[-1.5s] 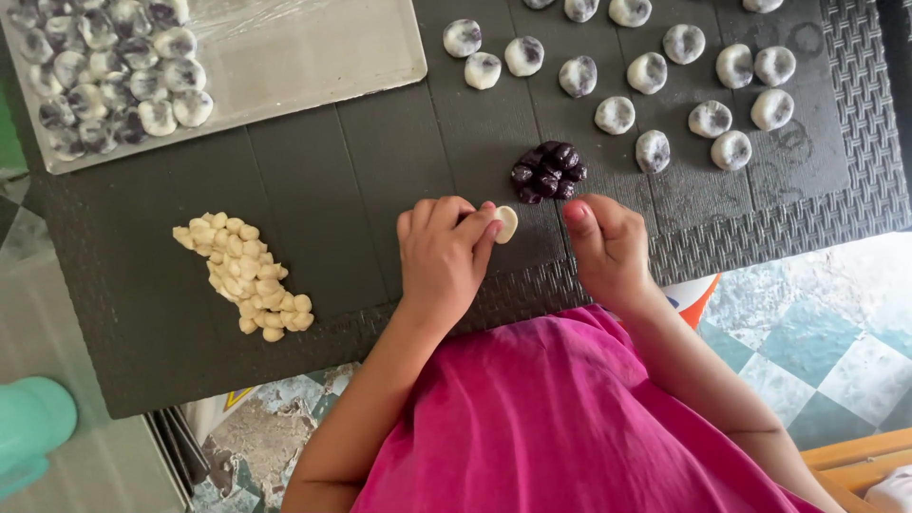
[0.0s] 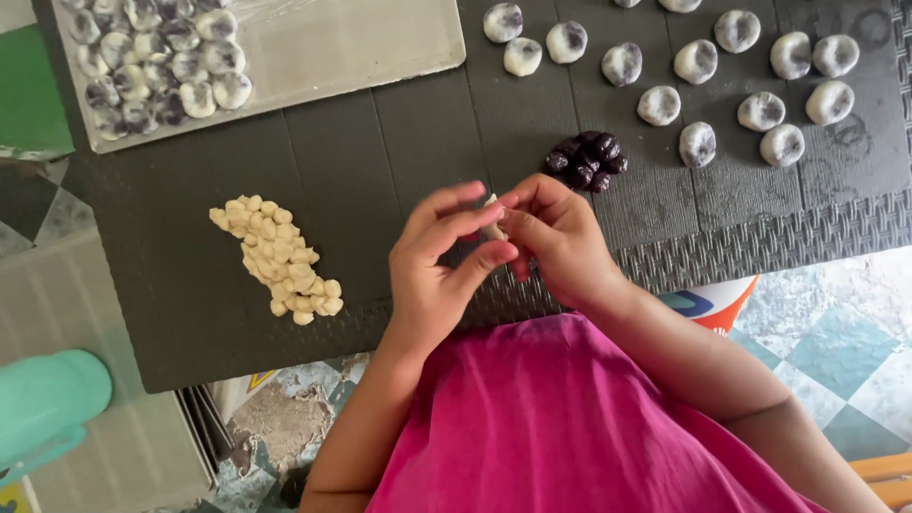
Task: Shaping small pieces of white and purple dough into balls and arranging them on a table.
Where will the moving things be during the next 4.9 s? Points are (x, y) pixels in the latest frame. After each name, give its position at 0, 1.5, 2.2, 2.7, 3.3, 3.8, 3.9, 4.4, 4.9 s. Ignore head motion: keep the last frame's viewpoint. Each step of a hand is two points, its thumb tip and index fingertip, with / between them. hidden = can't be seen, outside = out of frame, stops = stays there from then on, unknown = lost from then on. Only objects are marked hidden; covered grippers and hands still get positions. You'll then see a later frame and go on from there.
white dough piece: (493, 221) (474, 243) (744, 168) stops
white dough piece: hidden hidden (413, 262) (528, 248) (511, 214) (501, 225) stops
purple dough ball: hidden hidden hidden hidden hidden hidden hidden (639, 155) (501, 233)
left hand: (503, 239)/(490, 211) (364, 277)/(354, 270) (406, 269)/(407, 246) (520, 256)/(523, 235) (516, 264)/(506, 206) (517, 292)/(511, 231) (516, 288)/(513, 232) (509, 258)/(506, 229) (498, 213)/(492, 216)
right hand: (500, 217)/(499, 214) (472, 249)/(456, 217) (650, 217)/(666, 193) (525, 271)/(523, 228) (508, 257)/(508, 221) (620, 166)/(615, 122) (618, 173)/(618, 134) (648, 161)/(634, 112) (513, 248)/(506, 234)

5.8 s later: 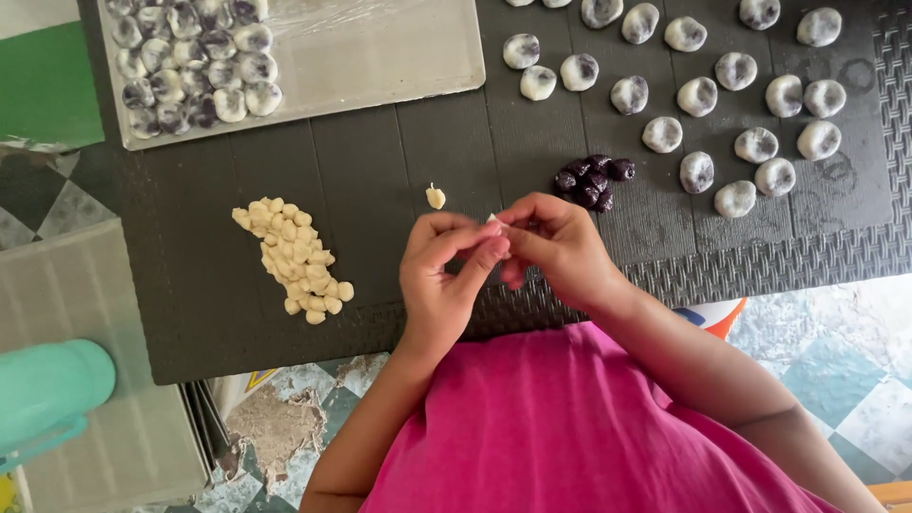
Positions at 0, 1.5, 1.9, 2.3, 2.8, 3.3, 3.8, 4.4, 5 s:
white dough piece: (494, 225) (490, 255) (477, 263) (657, 65) (654, 78) stops
white dough piece: (435, 197) (435, 197) (443, 201) (467, 250) (518, 250) (514, 242) (512, 249) (510, 265) (506, 232)
purple dough ball: (621, 170) (621, 170) (621, 170) (621, 170) (621, 170) (579, 204) (533, 241) hidden hidden
left hand: (507, 251)/(492, 223) (436, 242)/(451, 238) (447, 209)/(446, 194) (476, 268)/(468, 247) (518, 293)/(510, 234) (527, 311)/(524, 254) (512, 244)/(508, 243) (506, 267)/(512, 247) (517, 247)/(507, 220)
right hand: (498, 235)/(498, 230) (482, 262)/(467, 212) (479, 264)/(482, 247) (629, 115)/(637, 106) (514, 278)/(512, 249) (626, 184)/(611, 155) (530, 253)/(533, 232) (520, 263)/(512, 261) (514, 227)/(506, 223)

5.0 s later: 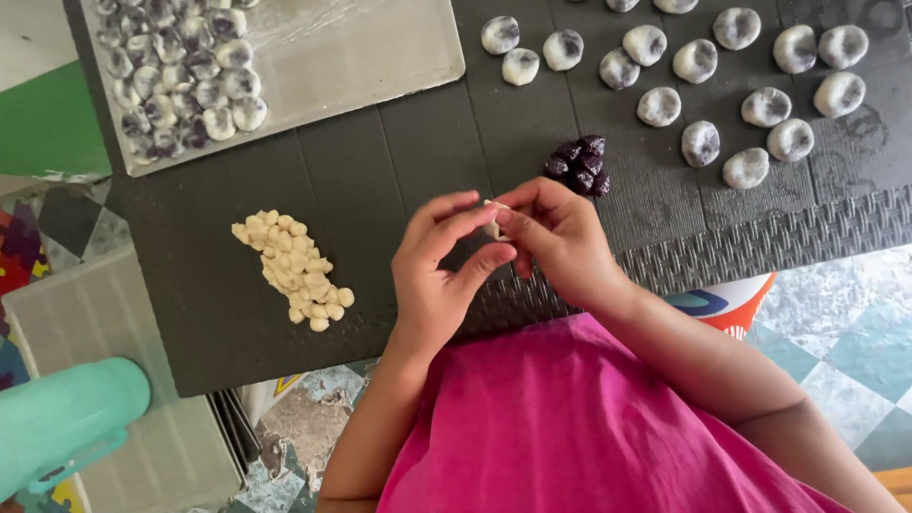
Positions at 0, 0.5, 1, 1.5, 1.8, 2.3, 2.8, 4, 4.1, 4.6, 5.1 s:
white dough piece: (493, 221) (486, 237) (486, 240) (486, 247) (630, 167) (731, 84) stops
white dough piece: hidden hidden hidden (346, 294) (341, 295) (515, 246) (561, 212) (507, 232) stops
white dough piece: hidden hidden hidden hidden hidden (484, 247) (400, 199) (409, 203) stops
purple dough ball: hidden hidden hidden hidden hidden hidden hidden hidden hidden (634, 160) (508, 233)
left hand: (500, 237)/(487, 210) (486, 234)/(476, 232) (358, 273)/(355, 270) (365, 303)/(345, 284) (338, 303)/(340, 294) (477, 257)/(473, 237) (402, 231)/(407, 204) (526, 292)/(509, 229) (527, 294)/(512, 232) (503, 234)/(492, 214) (506, 232)/(499, 225)
right hand: (501, 215)/(494, 211) (495, 227)/(470, 208) (488, 248)/(472, 196) (488, 254)/(484, 236) (633, 192)/(639, 217) (490, 263)/(488, 232) (552, 239)/(544, 196) (583, 193)/(609, 141) (585, 197)/(606, 152) (624, 165)/(635, 143) (519, 245)/(512, 229)

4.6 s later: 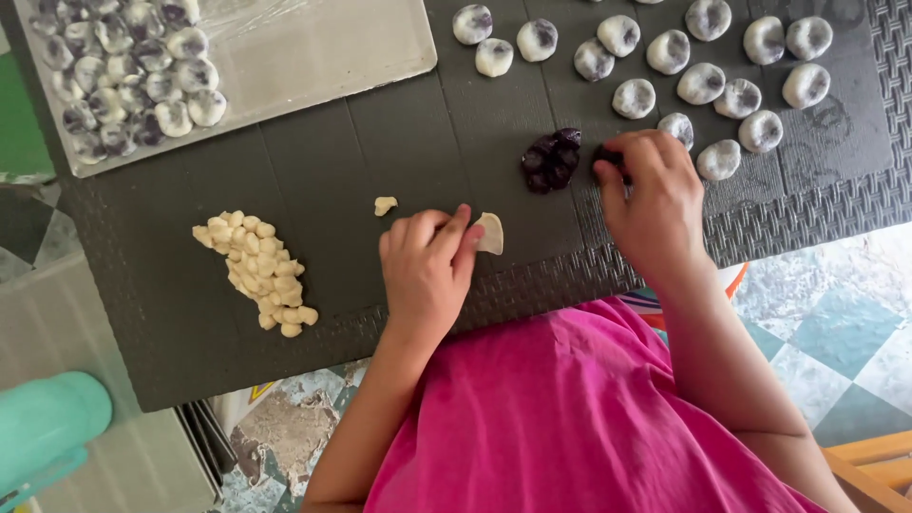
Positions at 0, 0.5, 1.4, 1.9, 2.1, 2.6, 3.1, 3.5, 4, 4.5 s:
white dough piece: (487, 232) (485, 230) (479, 211) (465, 223) (467, 232) (473, 236) (458, 236) (637, 151) (638, 161) (638, 161)
white dough piece: (385, 205) (385, 205) (385, 205) (385, 205) (385, 205) (385, 205) (402, 207) (418, 209) (508, 223) (514, 233)
purple dough ball: (608, 157) (484, 233) hidden hidden hidden hidden hidden hidden hidden hidden
left hand: (480, 234)/(468, 214) (482, 232)/(475, 225) (494, 237)/(474, 204) (459, 235)/(456, 230) (459, 233)/(448, 222) (416, 234)/(428, 223) (401, 216)/(395, 198) (420, 218)/(417, 205) (466, 230)/(471, 206) (516, 288)/(512, 225)
right hand: (598, 162)/(609, 140) (496, 245)/(488, 230) (485, 212)/(484, 206) (467, 224)/(454, 205) (464, 226)/(454, 195) (467, 246)/(448, 191) (458, 248)/(456, 222) (610, 190)/(613, 181) (503, 222)/(506, 215) (530, 243)/(526, 195)

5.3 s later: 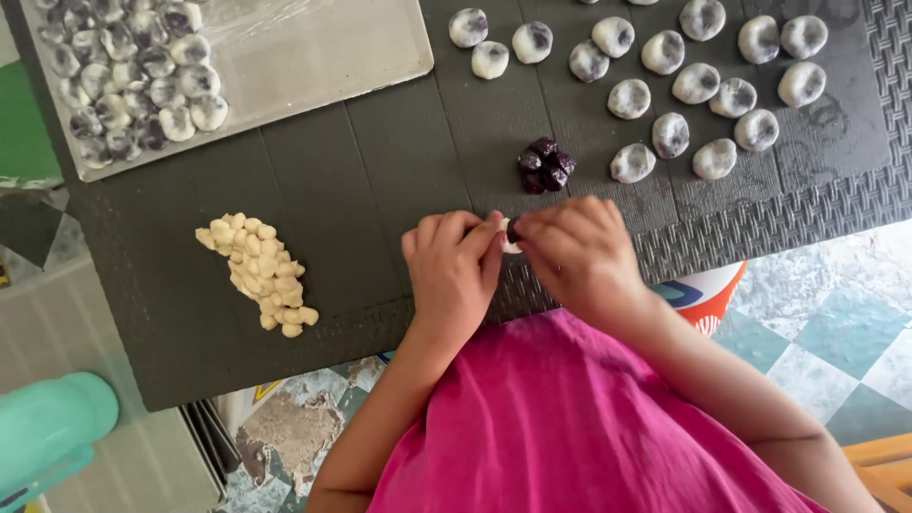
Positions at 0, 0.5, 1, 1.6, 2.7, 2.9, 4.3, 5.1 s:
white dough piece: (509, 237) (503, 244) (490, 242) (461, 241) (471, 244) (459, 257) (568, 94) (568, 94)
white dough piece: hidden hidden hidden hidden (302, 316) (296, 317) (494, 226) (471, 230)
white dough piece: hidden hidden hidden hidden hidden hidden (417, 270) (389, 196)
purple dough ball: (514, 231) (503, 236) (491, 242) hidden hidden hidden hidden hidden
left hand: (502, 234)/(498, 219) (503, 251)/(499, 221) (486, 255)/(466, 213) (456, 251)/(452, 240) (325, 313)/(289, 317) (297, 326)/(292, 314) (405, 241)/(400, 224) (428, 231)/(434, 199)
right hand: (522, 239)/(520, 225) (514, 243)/(508, 238) (495, 236)/(496, 218) (466, 232)/(452, 223) (465, 257)/(450, 217) (459, 261)/(456, 245) (496, 235)/(494, 215) (471, 236)/(476, 227)

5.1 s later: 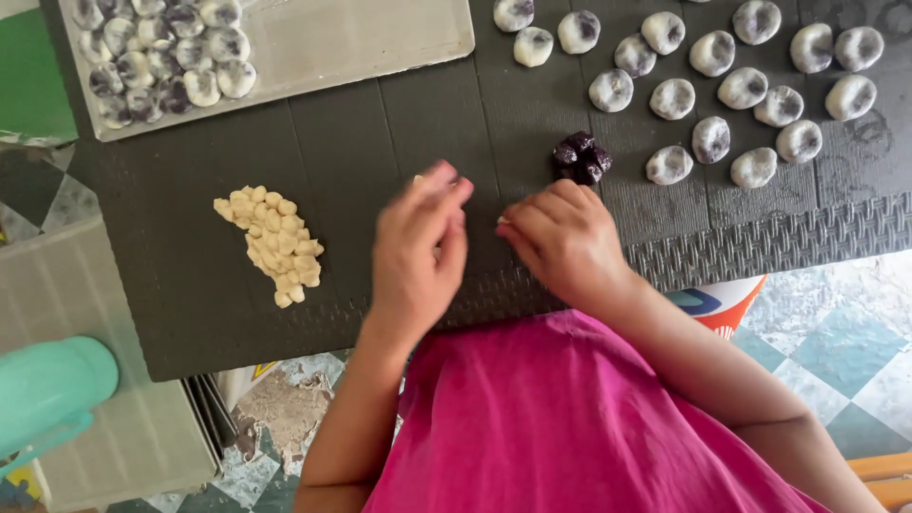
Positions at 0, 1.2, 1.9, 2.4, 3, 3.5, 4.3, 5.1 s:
white dough piece: (503, 221) (510, 228) (501, 246) (500, 230) (485, 228) (485, 240) (528, 137) (572, 88)
white dough piece: (419, 180) (432, 184) (432, 184) (432, 184) (432, 184) (432, 184) hidden (515, 222)
left hand: (460, 218)/(472, 186) (506, 230)/(501, 215) (498, 244)/(501, 218) (502, 253)/(490, 221) (485, 235)/(480, 223) (434, 241)/(443, 223) (438, 184)/(433, 172) (520, 274)/(507, 217)
right hand: (503, 227)/(508, 218) (618, 173)/(630, 138) (510, 241)/(504, 233) (505, 235)/(505, 227) (490, 234)/(475, 211) (481, 249)/(470, 195) (527, 163)/(532, 162) (517, 268)/(519, 221)

